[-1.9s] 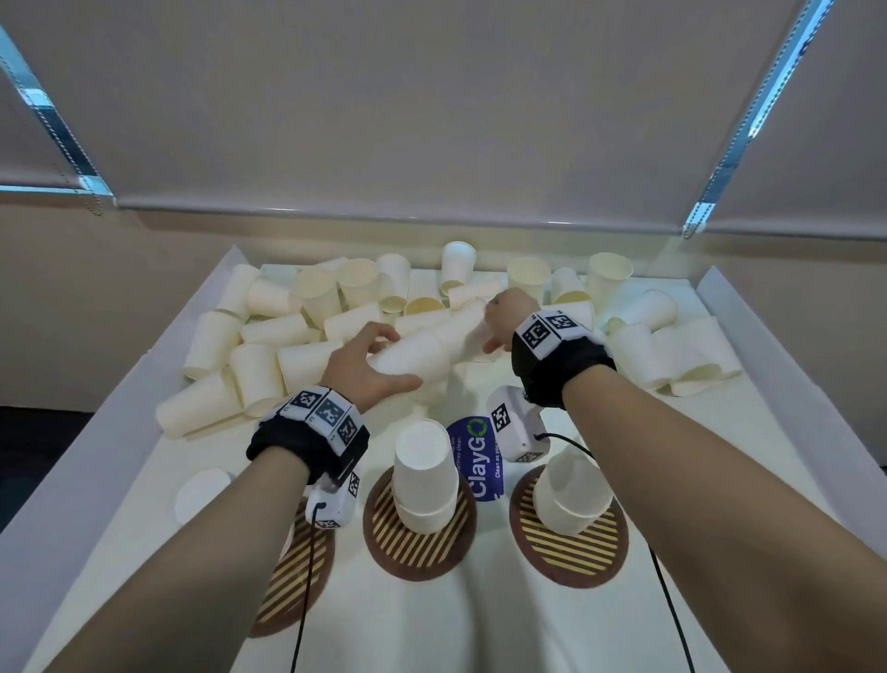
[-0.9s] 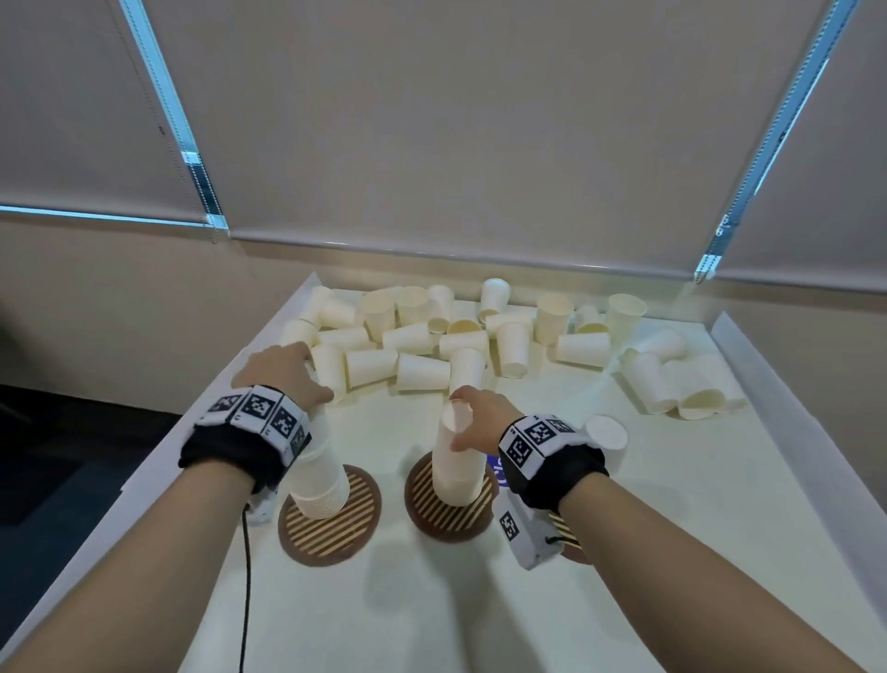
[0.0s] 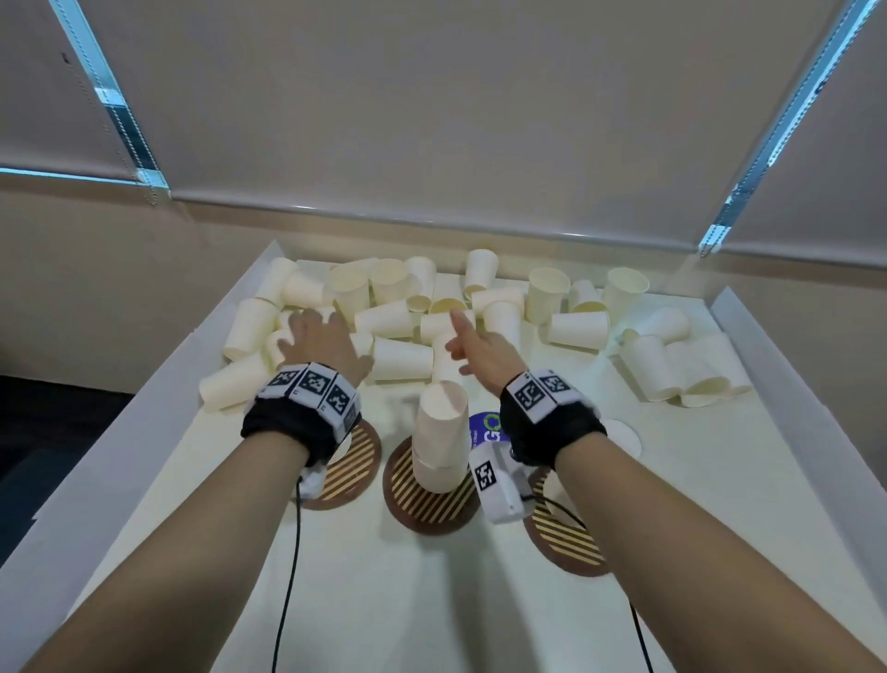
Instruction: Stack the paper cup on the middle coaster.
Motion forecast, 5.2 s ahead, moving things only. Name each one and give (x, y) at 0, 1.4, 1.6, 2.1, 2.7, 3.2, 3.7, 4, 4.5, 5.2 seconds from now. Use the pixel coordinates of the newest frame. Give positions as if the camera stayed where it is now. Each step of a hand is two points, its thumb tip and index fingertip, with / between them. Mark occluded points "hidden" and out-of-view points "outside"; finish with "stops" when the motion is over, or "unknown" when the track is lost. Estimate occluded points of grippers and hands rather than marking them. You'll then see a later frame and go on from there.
white paper cup: (402, 359) (430, 324) (435, 302) (430, 226) (443, 313) hidden hidden hidden hidden hidden
white paper cup: (449, 361) hidden (454, 339) (495, 289) (445, 339) hidden hidden hidden hidden hidden
white paper cup: hidden hidden hidden hidden hidden (390, 327) (390, 327) (390, 327) (386, 323) (455, 320)
left hand: (366, 360)/(337, 336) (422, 349)/(410, 305) (432, 330)/(415, 288) (446, 233)/(414, 212) (485, 351)/(442, 292) (385, 351)/(407, 358) (384, 375)/(374, 363) (376, 377)/(364, 356) (420, 375)/(401, 348) (424, 308)/(422, 303)
right hand: (444, 314)/(444, 350) (468, 367)/(470, 352) (469, 327)/(467, 299) (545, 276)/(529, 255) (517, 324)/(508, 328) (529, 309)/(520, 314) (482, 335)/(494, 338) (458, 359)/(459, 364) (439, 367)/(439, 367) (437, 350)/(460, 343)

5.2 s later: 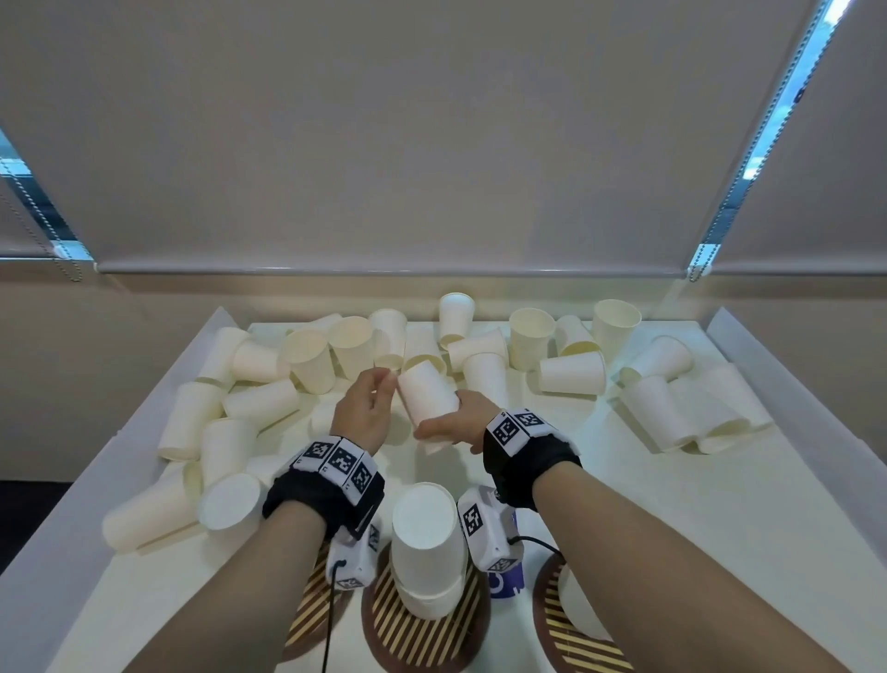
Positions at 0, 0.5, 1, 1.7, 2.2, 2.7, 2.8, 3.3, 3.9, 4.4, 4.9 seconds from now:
stack of white paper cups: (427, 550) (427, 550) (427, 550) (427, 550) (430, 562) (372, 523) stops
white paper cup: (428, 398) (464, 366) (561, 343) (489, 454) (438, 564) hidden hidden hidden hidden hidden hidden
white paper cup: (326, 415) (329, 412) (418, 345) (460, 480) (437, 580) hidden hidden hidden hidden hidden hidden
white paper cup: (658, 412) (658, 412) (658, 412) (658, 412) (658, 412) (658, 412) (658, 412) (658, 412) (658, 412) (591, 403) (618, 405)
white paper cup: (707, 411) (707, 411) (707, 411) (707, 411) (707, 411) hidden hidden hidden hidden (647, 433) (691, 416)
left hand: (391, 380)/(389, 371) (346, 431)/(356, 425) (346, 282)/(375, 335) (412, 393)/(425, 419) (468, 500)/(468, 495) (561, 380)/(568, 394) (597, 376)/(606, 389) (611, 372)/(608, 369) (613, 435)/(639, 400) (589, 437)/(562, 388) (599, 427)/(596, 387)
right hand: (411, 432)/(440, 413) (442, 362)/(465, 377) (524, 333)/(526, 334) (397, 492)/(440, 389) (416, 594)/(434, 486) (551, 445)/(541, 413) (611, 416)/(599, 392) (731, 411)/(728, 388) (676, 441)/(664, 415) (696, 434)/(689, 404) (754, 415)/(773, 390)

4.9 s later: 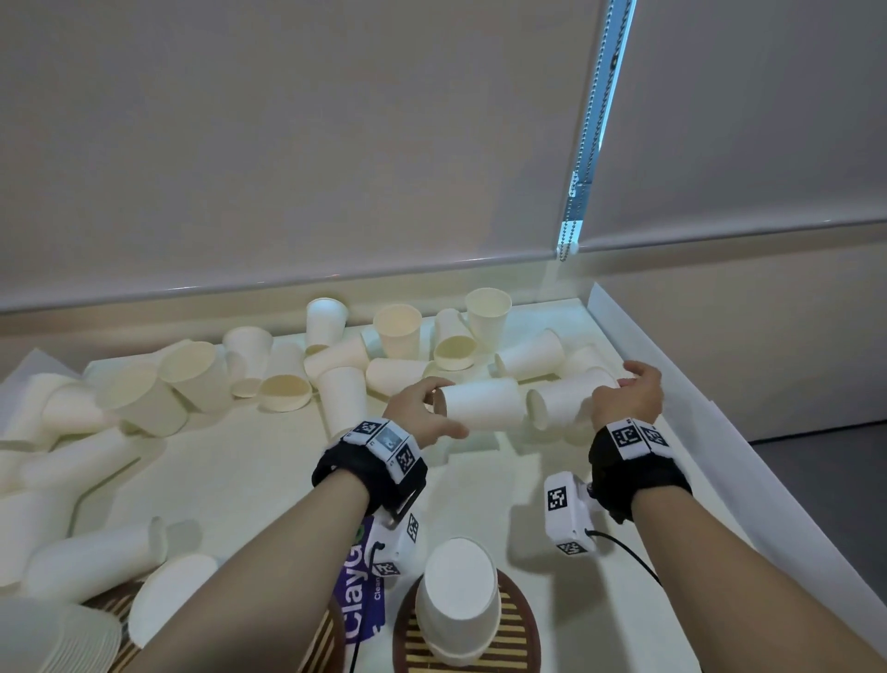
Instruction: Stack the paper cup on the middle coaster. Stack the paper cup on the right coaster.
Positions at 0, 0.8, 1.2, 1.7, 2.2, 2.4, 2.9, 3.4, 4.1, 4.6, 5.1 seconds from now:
striped round coaster: (467, 638) (467, 638) (467, 638) (467, 638) (467, 638) (467, 638) (467, 638) (467, 638) outside (539, 559) (564, 463)
stack of white paper cups: (459, 601) (459, 601) (459, 601) (459, 601) (459, 601) (459, 601) (459, 601) (459, 601) (485, 595) (560, 487) (578, 400)
white paper cup: (481, 404) (469, 387) (467, 396) (451, 416) (430, 408) (427, 407) (430, 422) (442, 418) (499, 613) hidden hidden
white paper cup: (568, 400) (486, 383) (483, 391) (468, 415) (447, 407) (443, 407) (446, 424) (461, 422) (489, 601) hidden hidden
white paper cup: (589, 365) (584, 365) (508, 378) (508, 378) (508, 378) (508, 378) (479, 394) hidden hidden hidden hidden
left hand: (462, 431)/(458, 388) (471, 375)/(453, 380) (468, 385)/(448, 385) (449, 401)/(433, 399) (424, 392)/(412, 397) (408, 389)/(401, 413) (391, 392)/(395, 416) (442, 354)/(417, 358) (513, 629)/(514, 528) (588, 503)/(576, 415) (577, 413)/(559, 360)
right hand: (612, 395)/(629, 366) (571, 396)/(612, 350) (547, 403)/(566, 424) (504, 380)/(516, 339) (492, 381)/(500, 388) (478, 364)/(490, 334) (493, 361)/(501, 374) (518, 389)/(501, 422) outside/(477, 580) (545, 514)/(560, 489) (550, 433)/(578, 401)

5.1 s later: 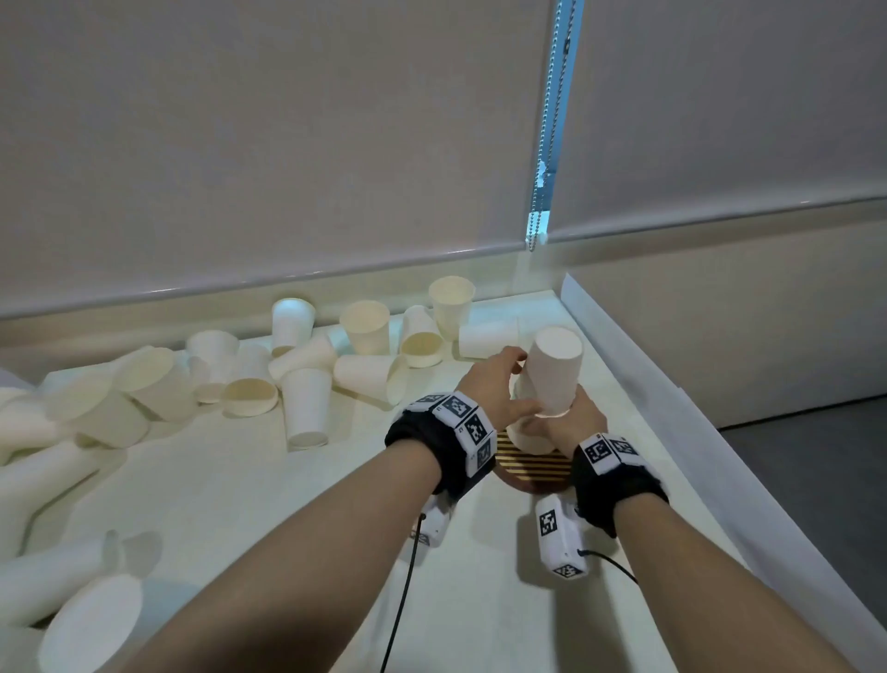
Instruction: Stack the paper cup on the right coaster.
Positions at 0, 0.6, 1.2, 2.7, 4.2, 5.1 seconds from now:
striped round coaster: outside outside outside outside outside (577, 576)
striped round coaster: (535, 455) (542, 436) stops
stack of white paper cups: (108, 624) (108, 624) (108, 624) (108, 624) (389, 564) (611, 511)
white paper cup: (306, 407) (306, 407) (307, 392) (232, 456) hidden hidden
white paper cup: (369, 377) (369, 377) (369, 377) (274, 469) hidden hidden
left hand: (541, 404)/(523, 352) (414, 384)/(410, 366) (334, 401)/(289, 403) (253, 400)/(227, 347) (206, 599)/(171, 524) (515, 593)/(525, 546)
right hand: (519, 426)/(548, 392) (534, 434)/(600, 385) (416, 389)/(410, 374) (329, 375)/(279, 435) (346, 607)/(399, 513) (574, 529)/(628, 472)

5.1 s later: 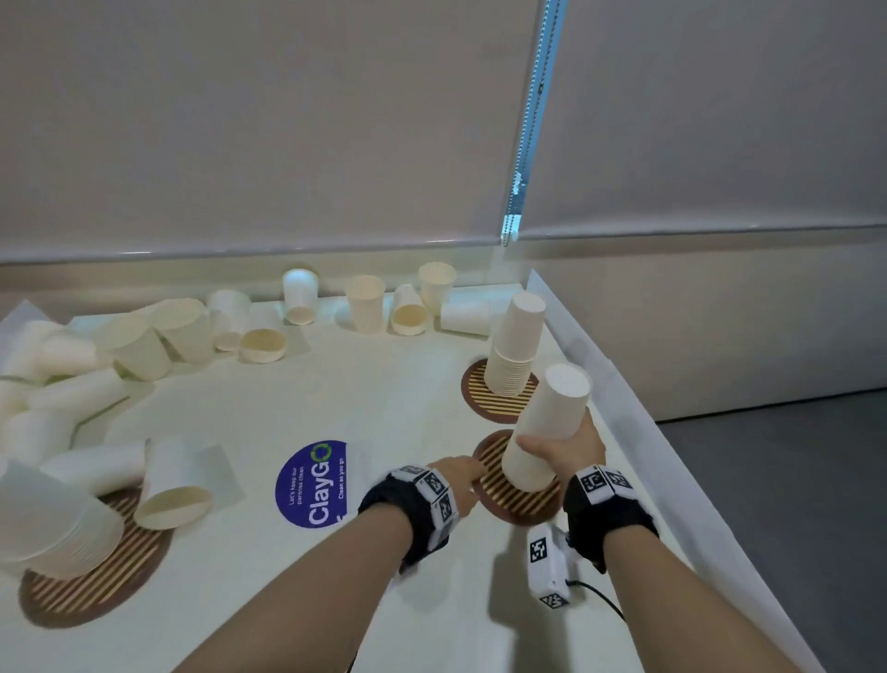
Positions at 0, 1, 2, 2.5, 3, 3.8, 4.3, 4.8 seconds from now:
striped round coaster: (518, 477) (538, 472) stops
stack of white paper cups: (545, 427) (569, 424) stops
white paper cup: (173, 483) (167, 474) (374, 398) (378, 396) (369, 392) (392, 353) (437, 351) (476, 374)
white paper cup: (97, 468) (97, 468) (93, 443) (91, 430) (118, 395) (305, 349) (379, 323) (415, 347)
left hand: (473, 488)/(483, 462) (227, 455)/(220, 438) (187, 427)/(96, 408) (195, 410)/(154, 396) (178, 404)/(116, 414) (310, 355)/(301, 320) (395, 339)/(376, 312) (450, 340)/(419, 297)
right hand: (519, 439)/(561, 407) (487, 485)/(498, 487) (358, 370)/(376, 392) (368, 374)/(379, 393) (362, 371)/(372, 387) (383, 332)/(409, 337) (412, 328)/(451, 317) (450, 358)/(484, 316)

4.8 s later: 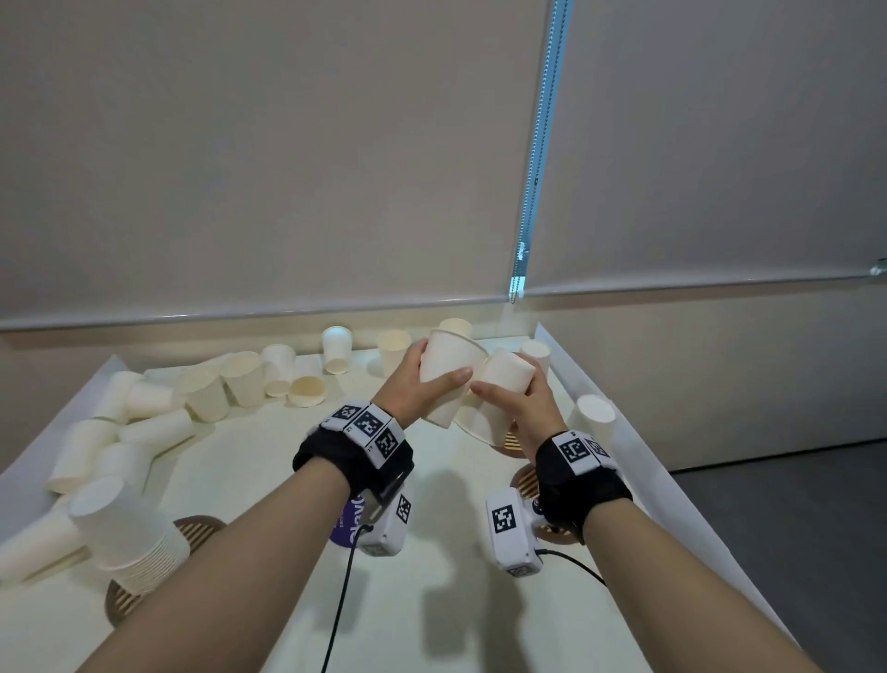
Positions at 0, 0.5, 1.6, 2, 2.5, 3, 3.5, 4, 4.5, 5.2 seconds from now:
striped round coaster: (166, 569) (166, 569) (166, 569) (166, 569) (166, 569) (166, 569) (209, 580) (405, 612) (548, 608) (594, 605)
stack of white paper cups: (129, 534) (129, 534) (129, 534) (129, 534) (129, 534) (149, 548) (185, 548) (415, 563) (580, 571) (613, 568)
stack of white paper cups: (534, 364) (534, 364) (524, 384) stops
white paper cup: (495, 397) (545, 369) (535, 346) hidden hidden hidden hidden hidden hidden hidden
white paper cup: (449, 376) (458, 370) (526, 353) hidden hidden hidden hidden hidden hidden hidden
left hand: (474, 371)/(448, 342) (449, 332)/(435, 354) (405, 409)/(409, 415) (394, 403)/(397, 408) (264, 405)/(264, 404) (144, 512)/(126, 486) (203, 501)/(180, 489) (433, 517)/(411, 499) (562, 520)/(545, 520) (461, 506)/(458, 506)
right hand: (474, 388)/(499, 356) (512, 363)/(556, 327) (509, 361)/(540, 335) (513, 336)/(557, 305) (373, 404)/(376, 387) (361, 534)/(359, 516) (376, 542)/(379, 508) (391, 565)/(412, 501) (569, 564)/(585, 510) (621, 548)/(624, 508)

